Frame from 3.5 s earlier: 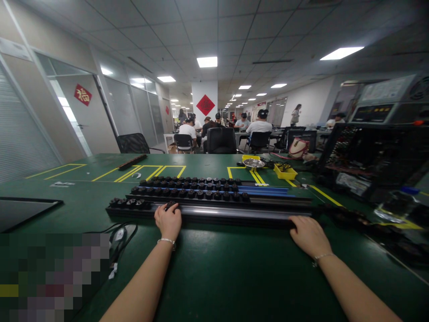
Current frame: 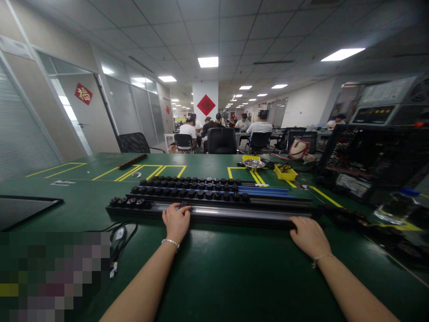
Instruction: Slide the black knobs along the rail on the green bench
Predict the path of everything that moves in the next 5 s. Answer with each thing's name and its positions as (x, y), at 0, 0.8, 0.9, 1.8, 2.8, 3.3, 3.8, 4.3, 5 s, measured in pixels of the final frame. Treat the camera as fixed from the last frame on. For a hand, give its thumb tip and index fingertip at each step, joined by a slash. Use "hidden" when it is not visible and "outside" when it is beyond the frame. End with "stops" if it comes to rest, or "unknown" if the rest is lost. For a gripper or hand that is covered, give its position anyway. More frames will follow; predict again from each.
black knob: (183, 207) (187, 206) (188, 207) (191, 206) (195, 206) (198, 206) (200, 207) (201, 207) (204, 208)
left hand: (185, 211)/(189, 208) (189, 212)/(194, 209) (190, 212)/(195, 209) (192, 213)/(198, 210) (195, 214)/(201, 210) (198, 216)/(203, 210) (199, 216)/(204, 210) stops

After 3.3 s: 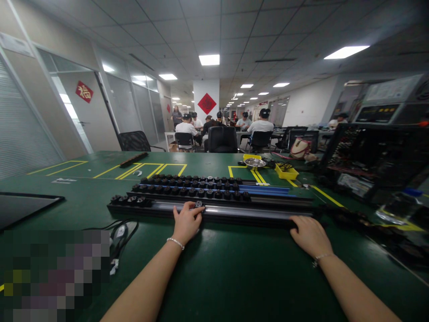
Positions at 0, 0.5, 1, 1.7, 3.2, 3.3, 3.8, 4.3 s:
black knob: (199, 205) (201, 205) (202, 206) (204, 206) (209, 207) (210, 207) (212, 207) (214, 207)
left hand: (199, 214)/(204, 209) (200, 215)/(205, 209) (201, 215)/(206, 210) (201, 216)/(206, 212) (201, 218)/(204, 209) (202, 218)/(205, 210) (203, 220)/(207, 210) (204, 224)/(209, 211)
right hand: (295, 227)/(290, 221) (295, 227)/(289, 221) (295, 227)/(289, 221) (295, 227)/(289, 220) (295, 227)/(289, 221) (295, 227)/(290, 221) (294, 227)/(289, 221) (288, 227)/(282, 217)

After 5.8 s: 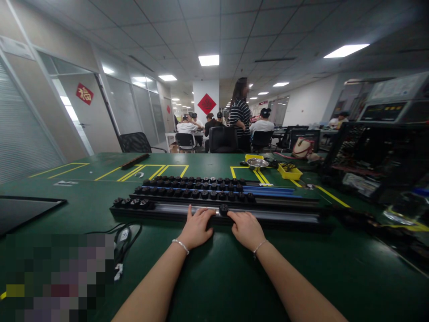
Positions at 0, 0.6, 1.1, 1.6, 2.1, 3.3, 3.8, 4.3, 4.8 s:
black knob: (224, 210) (226, 210) (228, 210) (231, 210) (233, 210) (237, 210) (240, 211) (244, 212) (247, 212)
right hand: (236, 224)/(227, 215) (236, 223)/(229, 215) (239, 223)/(231, 215) (239, 222)/(233, 216) (240, 221)/(235, 217) (240, 216)/(240, 218) (238, 212)/(242, 208) (241, 212)/(243, 209) (244, 212)/(246, 209)

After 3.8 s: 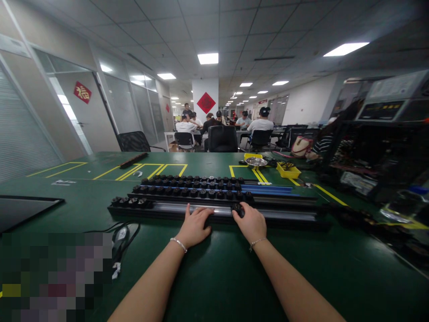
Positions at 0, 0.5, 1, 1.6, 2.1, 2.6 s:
black knob: (239, 209) (242, 211) (245, 210) stops

